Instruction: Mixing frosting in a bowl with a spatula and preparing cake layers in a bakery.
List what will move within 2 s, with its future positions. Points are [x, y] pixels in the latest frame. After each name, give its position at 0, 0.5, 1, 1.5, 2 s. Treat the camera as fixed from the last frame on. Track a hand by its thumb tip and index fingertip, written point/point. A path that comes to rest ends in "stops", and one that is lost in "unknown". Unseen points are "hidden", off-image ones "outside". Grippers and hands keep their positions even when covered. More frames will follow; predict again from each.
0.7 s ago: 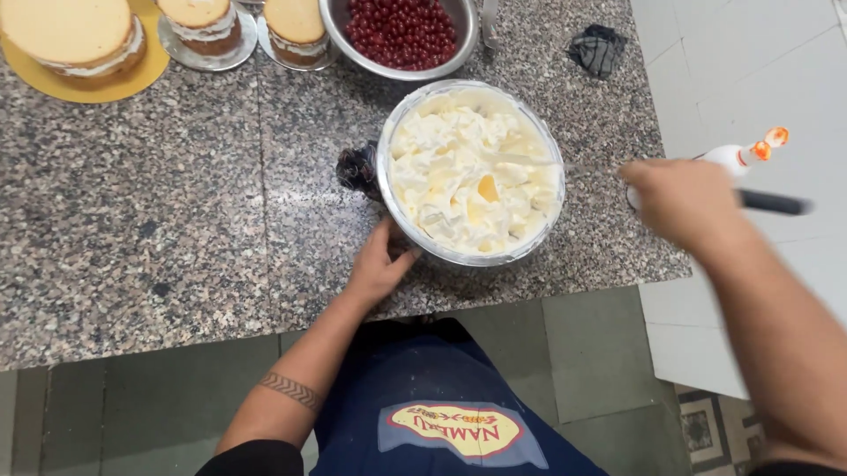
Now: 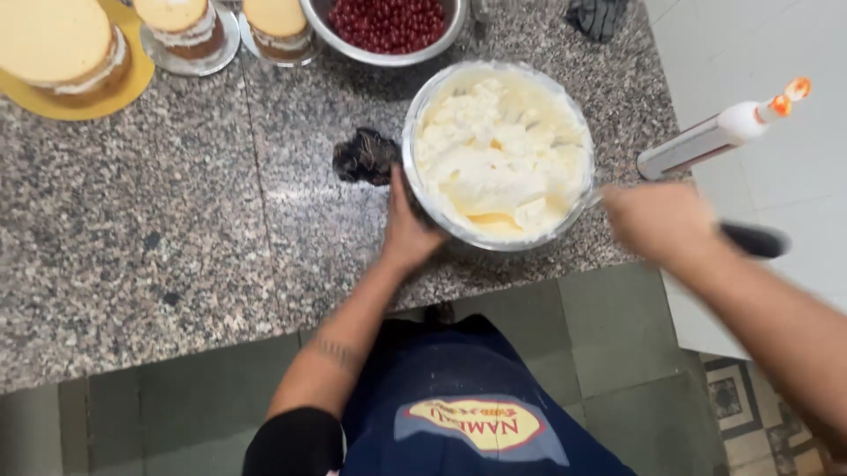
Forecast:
steel mixing bowl of cream frosting: [498, 156] [515, 151] [504, 161] [511, 152] [514, 158]
black-handled spatula: [635, 208] [573, 251] [626, 194] [606, 224] [590, 219]
left hand: [476, 229]/[415, 159] [492, 231]/[457, 157] [494, 262]/[436, 188] [486, 233]/[436, 165] [502, 259]/[455, 176]
right hand: [607, 215]/[601, 205] [571, 246]/[557, 227] [592, 201]/[589, 200] [574, 222]/[560, 210] [586, 221]/[564, 205]

